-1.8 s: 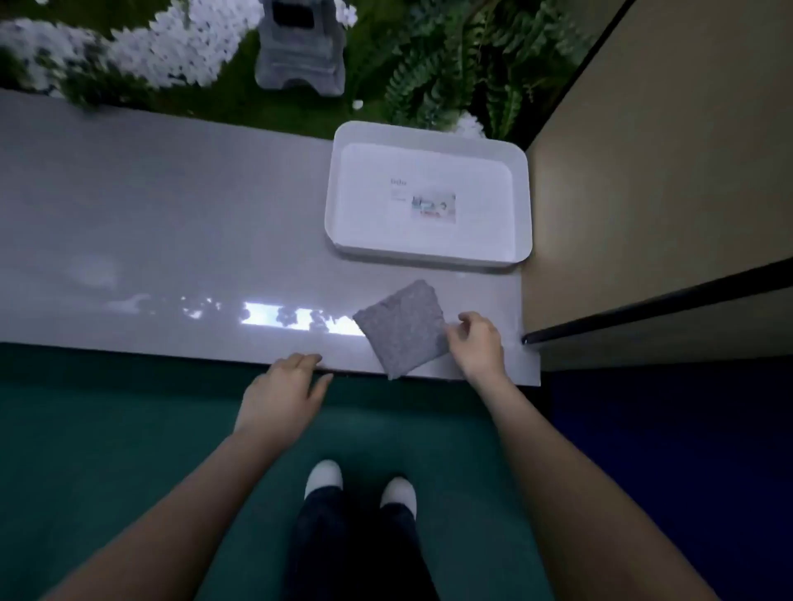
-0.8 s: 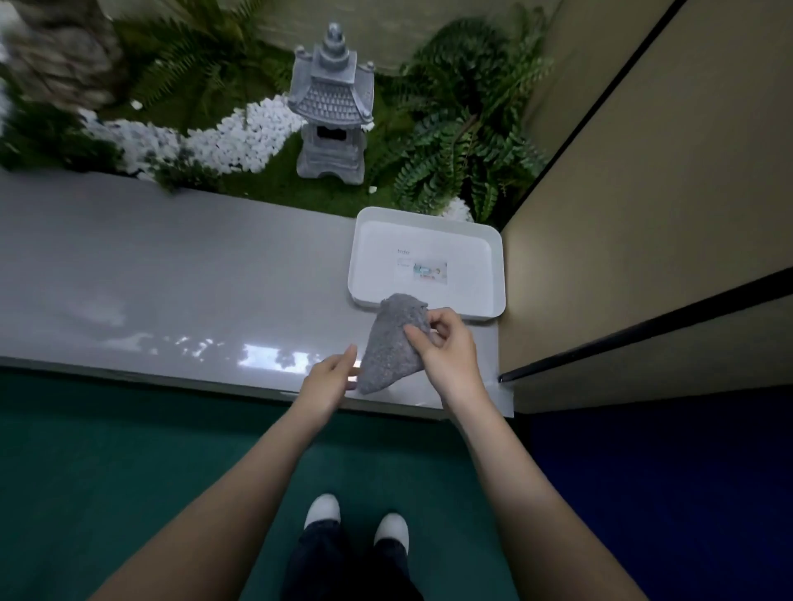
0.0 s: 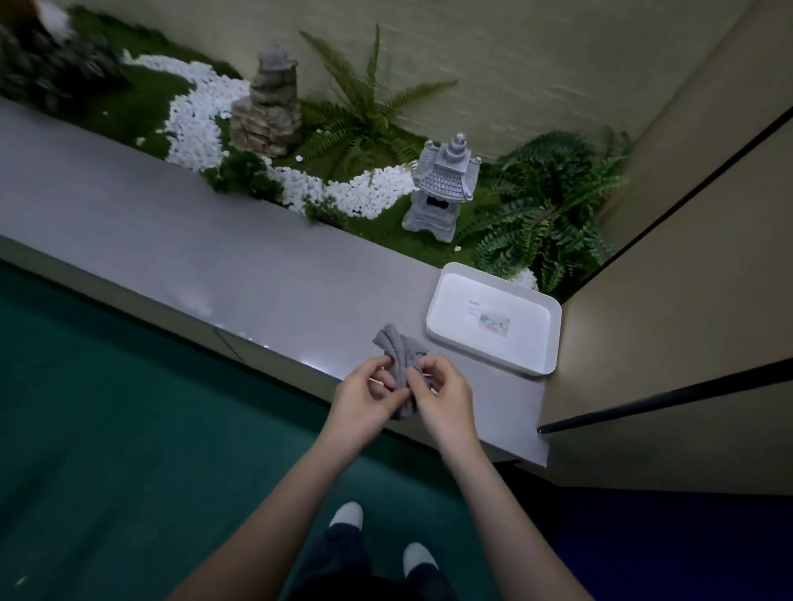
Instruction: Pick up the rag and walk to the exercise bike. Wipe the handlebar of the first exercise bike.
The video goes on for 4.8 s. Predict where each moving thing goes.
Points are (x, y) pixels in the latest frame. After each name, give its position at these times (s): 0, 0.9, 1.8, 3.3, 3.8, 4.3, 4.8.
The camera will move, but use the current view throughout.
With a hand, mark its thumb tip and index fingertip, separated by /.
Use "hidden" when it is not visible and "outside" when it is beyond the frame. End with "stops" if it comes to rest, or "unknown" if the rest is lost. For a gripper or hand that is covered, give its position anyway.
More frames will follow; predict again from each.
gray rag: (400, 364) (403, 599) outside hidden hidden hidden hidden
left hand: (406, 390)/(397, 362) outside unknown
right hand: (409, 370)/(411, 369) outside/(386, 592) unknown

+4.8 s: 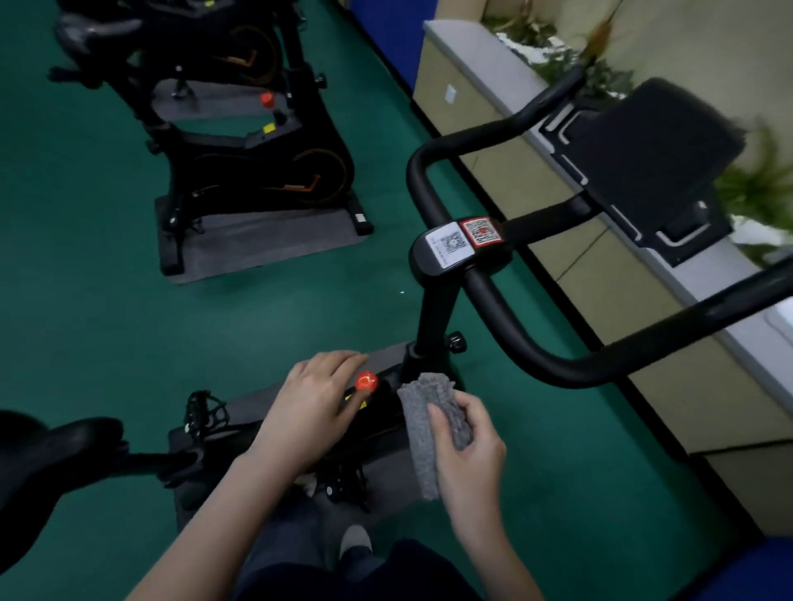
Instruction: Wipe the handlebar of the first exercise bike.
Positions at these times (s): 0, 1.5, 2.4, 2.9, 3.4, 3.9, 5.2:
gray rag: (431, 427) (497, 269) (508, 311) (513, 316) (498, 280) (438, 360) (483, 365)
left hand: (367, 390)/(363, 358) (453, 265)/(474, 241) (454, 264)/(475, 242) (454, 264)/(475, 244) (467, 260)/(489, 252) (468, 252)/(486, 256) (509, 312)/(508, 303)
right hand: (432, 407)/(438, 397) (493, 267)/(507, 260) (519, 279)/(520, 288) (505, 271)/(503, 287) (489, 280)/(506, 269) (444, 355)/(450, 347) (507, 361)/(508, 364)

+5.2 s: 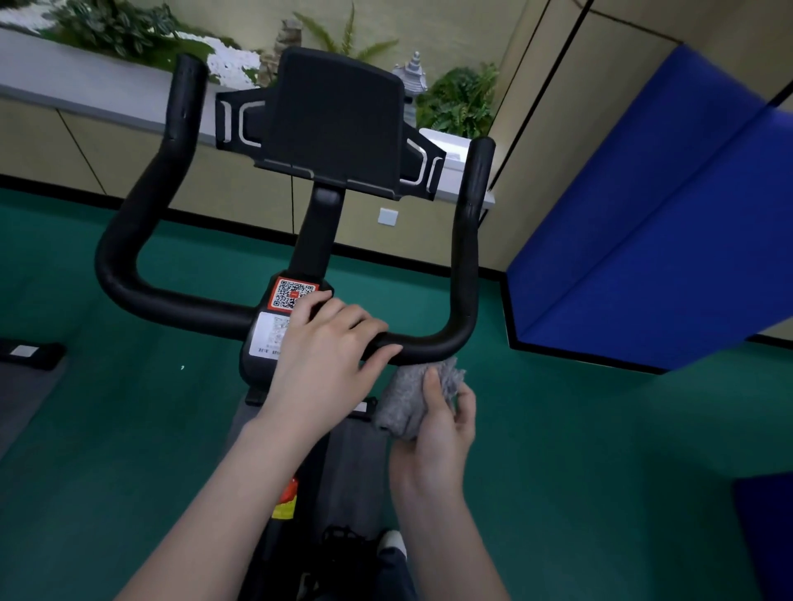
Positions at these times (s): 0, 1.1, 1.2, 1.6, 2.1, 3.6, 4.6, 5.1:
gray rag: (415, 394) (439, 319) (432, 320) (455, 325) (486, 321) (488, 314) (479, 273) (447, 275)
left hand: (396, 341)/(379, 330) (390, 342)/(378, 330) (389, 343)/(377, 329) (395, 337)/(379, 331) (406, 329)/(383, 316) (461, 341)/(442, 326) (466, 341)/(448, 327) (466, 339)/(449, 328)
right hand: (425, 372)/(430, 374) (417, 318)/(412, 316) (416, 319)/(411, 316) (459, 336)/(457, 316) (492, 322)/(496, 311) (486, 319)/(487, 296) (475, 284)/(465, 270) (442, 278)/(433, 281)

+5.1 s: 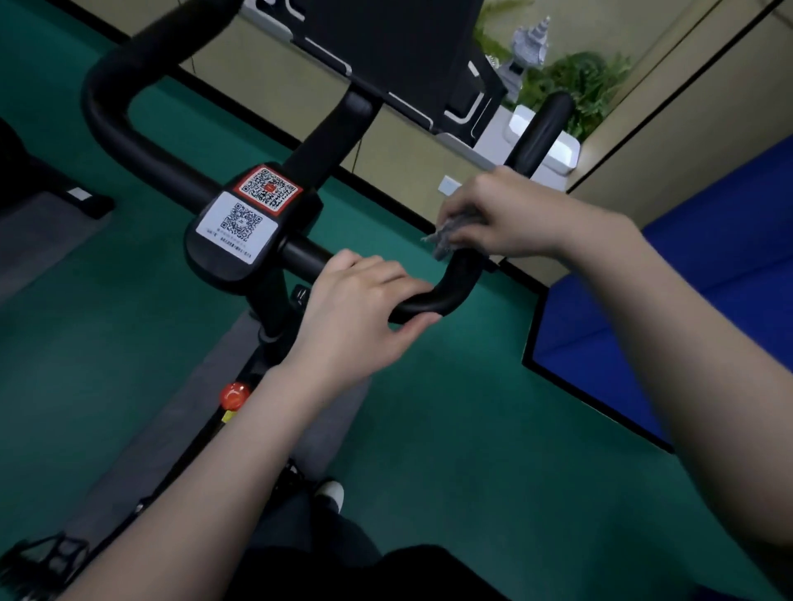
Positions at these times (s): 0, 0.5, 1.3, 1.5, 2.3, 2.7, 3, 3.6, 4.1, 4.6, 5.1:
gray rag: (454, 235) (449, 226) (499, 266) (502, 254) (458, 290) (470, 307) (478, 294) (509, 191) (467, 200) (471, 204) (493, 181)
left hand: (441, 310)/(429, 291) (434, 312)/(424, 293) (464, 293)/(439, 266) (479, 293)/(458, 249) (476, 286)/(457, 249) (475, 286)/(459, 248) (478, 286)/(457, 252) (490, 263)/(465, 230) (486, 263)/(464, 237) (489, 259)/(464, 238) (495, 256)/(471, 239)
right hand: (446, 237)/(436, 237) (443, 241)/(438, 240) (503, 262)/(515, 240) (506, 249)/(515, 232) (459, 278)/(454, 257) (468, 282)/(462, 269) (480, 270)/(473, 256) (509, 202)/(505, 184) (462, 204)/(449, 203) (467, 205)/(453, 208) (500, 188)/(488, 175)

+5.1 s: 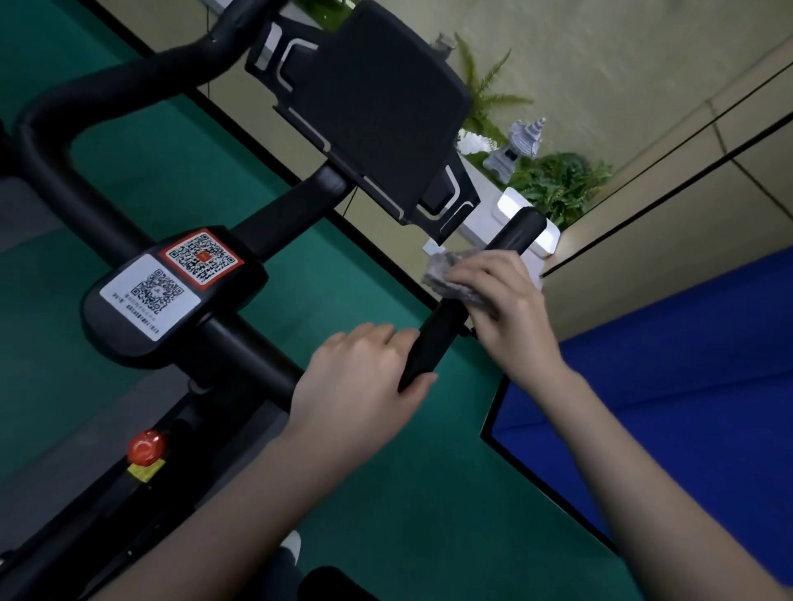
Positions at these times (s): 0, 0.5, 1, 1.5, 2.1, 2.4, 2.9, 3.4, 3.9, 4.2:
gray rag: (456, 280) (466, 348) (427, 356) (436, 348) (442, 340) (445, 351) (513, 281) (522, 242) (463, 270) (466, 262)
left hand: (442, 366)/(421, 338) (433, 376)/(415, 339) (435, 374)/(420, 337) (451, 377)/(434, 335) (448, 374)/(430, 335) (481, 345)/(460, 290) (462, 332)/(450, 290) stops
right hand: (462, 288)/(452, 273) (460, 344)/(476, 325) (426, 346)/(425, 327) (434, 340)/(433, 314) (450, 324)/(444, 305) (451, 323)/(445, 306) (501, 278)/(519, 263) (515, 254)/(518, 232) (461, 269)/(452, 261) (453, 268)/(442, 261)

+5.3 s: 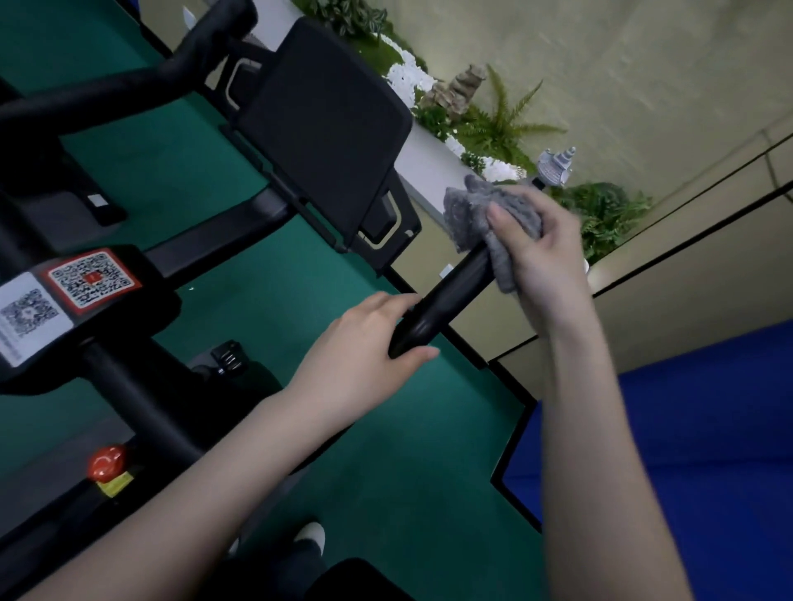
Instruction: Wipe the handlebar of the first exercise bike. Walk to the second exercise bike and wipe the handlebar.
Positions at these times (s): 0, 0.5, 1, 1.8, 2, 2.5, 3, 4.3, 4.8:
gray rag: (491, 226) (499, 279) (453, 344) (523, 457) (596, 529) outside (730, 590) (618, 284) (528, 201)
left hand: (439, 346)/(425, 292) (426, 338)/(431, 294) (422, 335)/(431, 294) (475, 409)/(481, 372) (531, 481)/(534, 437) (554, 582)/(545, 524) (566, 500)/(552, 459) (531, 304)/(509, 284) (452, 232)/(429, 221)
right hand: (485, 211)/(482, 199) (508, 268)/(510, 255) (459, 318)/(460, 311) (529, 445)/(532, 440) (601, 516)/(606, 512) outside (734, 588)/(735, 587) (616, 278)/(620, 275) (523, 195)/(527, 190)

